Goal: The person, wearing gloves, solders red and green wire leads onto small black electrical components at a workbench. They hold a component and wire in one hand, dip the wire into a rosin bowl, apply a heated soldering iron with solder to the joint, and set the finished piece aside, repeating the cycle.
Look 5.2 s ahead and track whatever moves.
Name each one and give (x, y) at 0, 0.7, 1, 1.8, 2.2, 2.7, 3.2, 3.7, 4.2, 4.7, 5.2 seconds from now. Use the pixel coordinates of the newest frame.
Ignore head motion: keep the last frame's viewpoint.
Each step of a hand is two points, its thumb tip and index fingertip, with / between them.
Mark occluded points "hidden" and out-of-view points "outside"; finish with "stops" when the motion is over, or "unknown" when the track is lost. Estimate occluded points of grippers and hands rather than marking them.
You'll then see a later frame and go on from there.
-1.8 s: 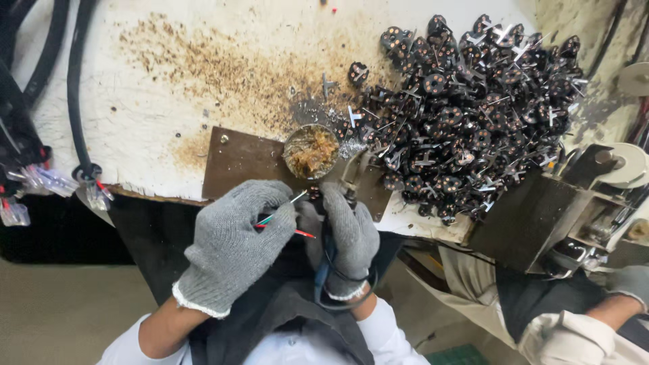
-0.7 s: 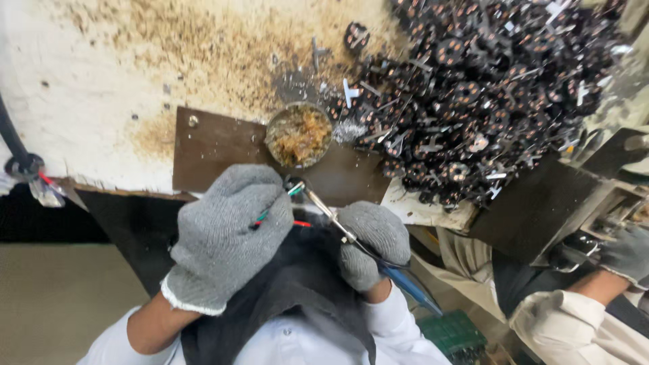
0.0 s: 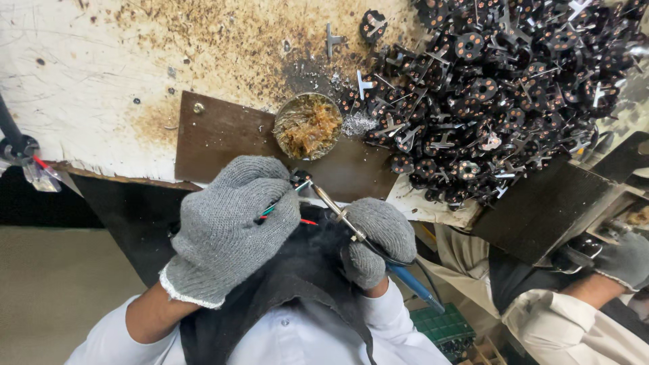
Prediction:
blue-handled soldering iron: (369, 244) (355, 243) (346, 249) (362, 240) (364, 236) (435, 245) (399, 223) (383, 229) (354, 223) (353, 268) (366, 243)
black cable with red and green leads: (266, 214) (265, 200) (266, 204) (264, 208) (265, 208) (263, 214) (261, 218) (261, 220) (267, 214) (290, 245) (300, 243)
small round black component: (301, 179) (293, 169) (294, 174) (295, 175) (295, 177) (291, 186) (285, 193) (289, 198) (299, 186) (298, 215) (303, 231)
left hand: (294, 199)/(287, 184) (287, 188)/(280, 176) (288, 190)/(279, 179) (289, 190)/(282, 182) (289, 194)/(281, 184) (286, 199)/(278, 195) (282, 205)/(271, 202) (283, 208)/(273, 202) (288, 198)/(281, 193) (290, 252)/(288, 238) (299, 259)/(294, 246)
right hand: (341, 236)/(346, 218) (331, 219)/(336, 211) (327, 242)/(333, 222) (333, 229)/(333, 213) (334, 224)/(337, 206) (439, 249)/(432, 232) (370, 195)/(384, 186) (396, 247)/(429, 214) (353, 238)/(340, 199) (342, 246)/(335, 242) (329, 234)/(371, 216)

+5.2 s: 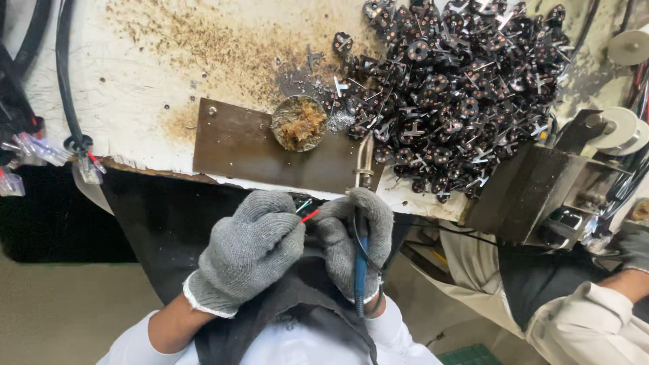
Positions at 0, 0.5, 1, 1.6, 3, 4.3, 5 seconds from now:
blue-handled soldering iron: (361, 218) (351, 195) (367, 202) (349, 200) (328, 202) (347, 242) (358, 236)
black cable with red and green leads: (302, 218) (302, 205) (270, 155) (256, 191) (266, 191) (277, 186) (277, 186)
small round black component: (303, 204) (302, 186) (296, 183) (287, 178) (288, 174) (286, 167) (287, 166)
left hand: (301, 229)/(297, 216) (298, 218)/(296, 206) (279, 152)/(266, 151) (274, 178)/(267, 178) (283, 187)/(274, 181) (291, 186)/(276, 183) (288, 185)/(275, 181)
right hand: (328, 216)/(362, 191) (310, 209)/(345, 174) (329, 183)/(341, 181) (322, 176)/(325, 165) (294, 186)/(310, 181) (324, 234)/(329, 223) (339, 225)/(338, 218)

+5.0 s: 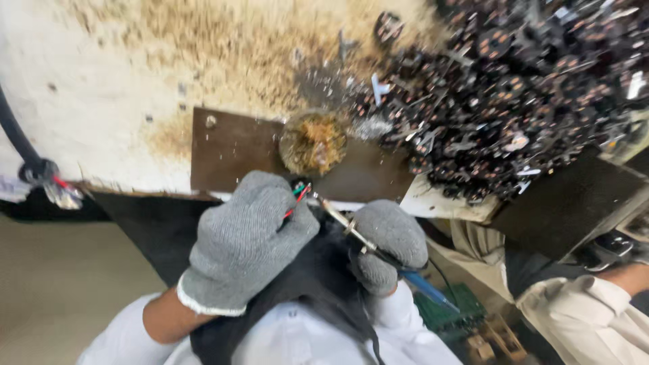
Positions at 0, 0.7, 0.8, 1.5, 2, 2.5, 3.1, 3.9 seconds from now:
blue-handled soldering iron: (377, 252) (362, 255) (372, 248) (381, 231) (385, 234) (382, 241) (384, 239) (387, 243)
right hand: (357, 242)/(355, 225) (351, 243)/(354, 221) (353, 241)/(356, 218) (360, 236)/(359, 216) (357, 230)/(354, 206) (353, 245)/(351, 221) (342, 242)/(342, 216) (352, 248)/(352, 218)

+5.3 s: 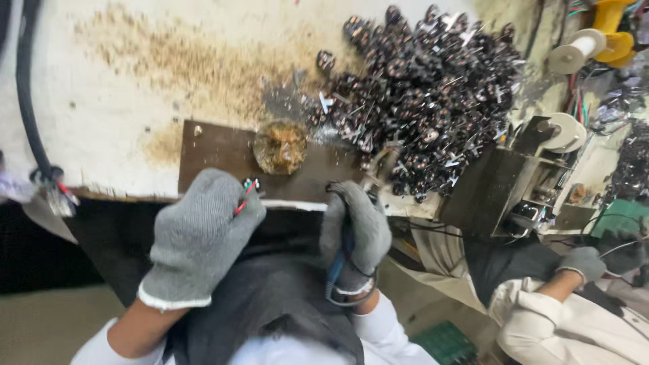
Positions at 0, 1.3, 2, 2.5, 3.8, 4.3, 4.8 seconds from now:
blue-handled soldering iron: (357, 223) (333, 212) (369, 210) (406, 223) (351, 218) (347, 220) (344, 218)
black cable with red and green leads: hidden hidden outside (270, 227) (299, 231) (294, 227) (275, 254)
small round black component: hidden (327, 163) (327, 163) (327, 163) (327, 163) (327, 163) (312, 172)
right hand: (332, 187)/(340, 175) (336, 194)/(333, 171) (351, 190)/(349, 187) (354, 240)/(374, 207) (314, 231)/(340, 197) (309, 231)/(339, 200) (301, 249)/(329, 209)

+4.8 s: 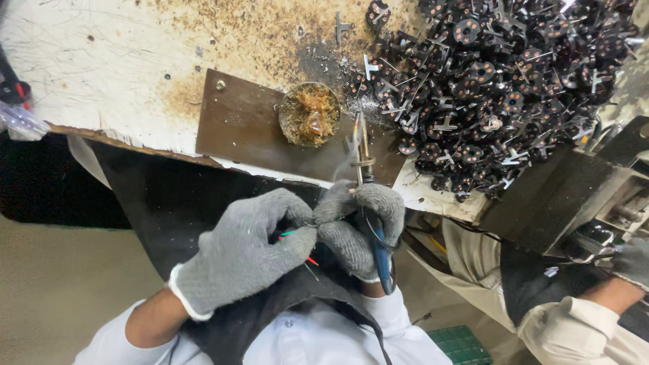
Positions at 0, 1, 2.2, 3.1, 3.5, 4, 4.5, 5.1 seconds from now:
blue-handled soldering iron: (370, 208) (342, 198) (376, 229) (390, 226) (360, 235) (361, 239) (373, 227) (366, 228)
black cable with red and green leads: (288, 235) (262, 186) (276, 197) (277, 197) (279, 198) (279, 199) (279, 196) (277, 193)
small round black component: (341, 150) (307, 165) stops
left hand: (305, 238)/(305, 232) (282, 174)/(277, 165) (301, 193)/(288, 181) (296, 190)/(285, 183) (299, 195)/(286, 185) (302, 198)/(291, 181) (302, 194)/(289, 178) (302, 193)/(285, 183)
right hand: (317, 234)/(354, 195) (326, 180)/(333, 170) (348, 230)/(348, 211) (359, 219)/(355, 206) (339, 234)/(343, 218) (338, 236)/(344, 215) (338, 227)/(340, 208) (341, 219)/(341, 200)

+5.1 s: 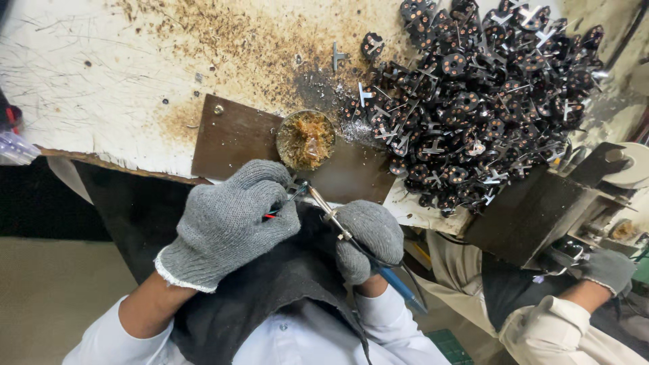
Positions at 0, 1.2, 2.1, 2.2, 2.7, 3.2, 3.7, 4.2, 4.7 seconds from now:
blue-handled soldering iron: (357, 245) (375, 230) (401, 268) (374, 251) (347, 258) (365, 229) (366, 232) (380, 222) (334, 226)
black cable with red and green leads: (271, 213) (277, 213) (278, 211) (278, 214) (301, 230) (304, 234) (308, 234) (266, 176) (262, 213)
small round black component: (300, 188) (305, 183) (305, 186) (307, 189) (308, 202) (313, 202) (310, 211) (299, 176) (304, 206)
left hand: (296, 213)/(279, 203) (299, 204)/(284, 200) (297, 205)/(281, 201) (297, 207)/(283, 199) (288, 244)/(300, 223) (303, 252)/(300, 232) (304, 246)/(303, 228) (290, 173)/(283, 167) (286, 208)/(282, 199)
right hand: (333, 237)/(332, 217) (350, 213)/(356, 198) (355, 221)/(354, 214) (352, 219)/(351, 212) (326, 239)/(340, 234) (316, 236)/(357, 211) (322, 236)/(373, 213) (344, 199)/(344, 192) (309, 218)/(315, 203)

